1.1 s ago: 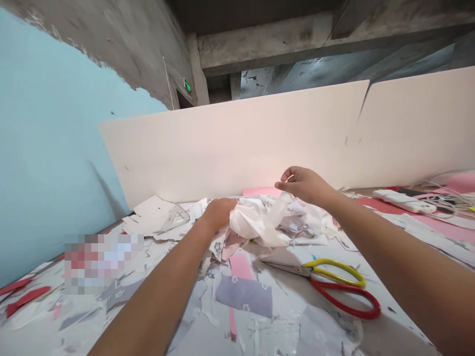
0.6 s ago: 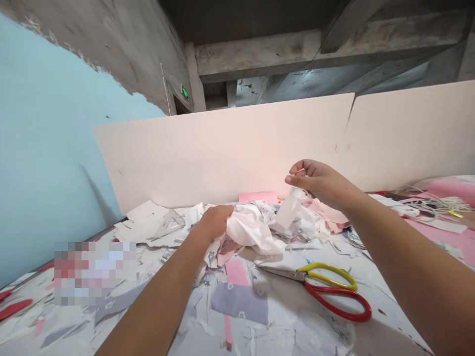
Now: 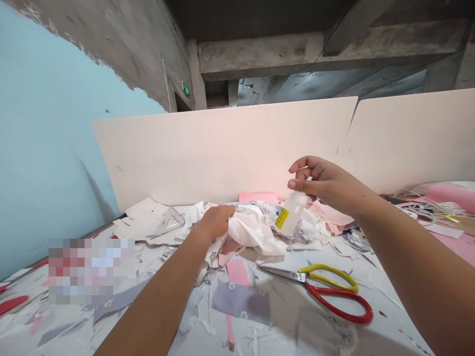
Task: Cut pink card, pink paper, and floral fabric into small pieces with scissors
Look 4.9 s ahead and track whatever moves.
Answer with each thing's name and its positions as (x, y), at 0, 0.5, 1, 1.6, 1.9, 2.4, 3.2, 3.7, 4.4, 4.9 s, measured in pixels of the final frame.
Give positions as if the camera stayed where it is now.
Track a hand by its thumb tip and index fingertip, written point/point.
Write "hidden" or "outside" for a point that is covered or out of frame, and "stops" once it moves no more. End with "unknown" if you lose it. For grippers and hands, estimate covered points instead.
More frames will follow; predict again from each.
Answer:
small glue bottle with yellow label: hidden (313, 237) (339, 243) (341, 245) (346, 247) (339, 245) stops
crumpled white fabric: (252, 229) (252, 229) (252, 229) (252, 229) (252, 229) (255, 233) (248, 219) (244, 211) (247, 200) (236, 215)
left hand: (228, 221)/(230, 221) (229, 222)/(230, 222) (227, 222)/(231, 222) (227, 222)/(231, 221) (228, 222)/(231, 221) (227, 222)/(234, 220) (206, 223)/(220, 220) (238, 199)/(238, 205) (241, 253)/(253, 248) (233, 279)/(239, 280)
right hand: (288, 183)/(291, 175) (301, 216)/(304, 209) (334, 233)/(334, 225) (337, 229)/(340, 223) (340, 230)/(344, 224) (315, 217)/(320, 212) unknown

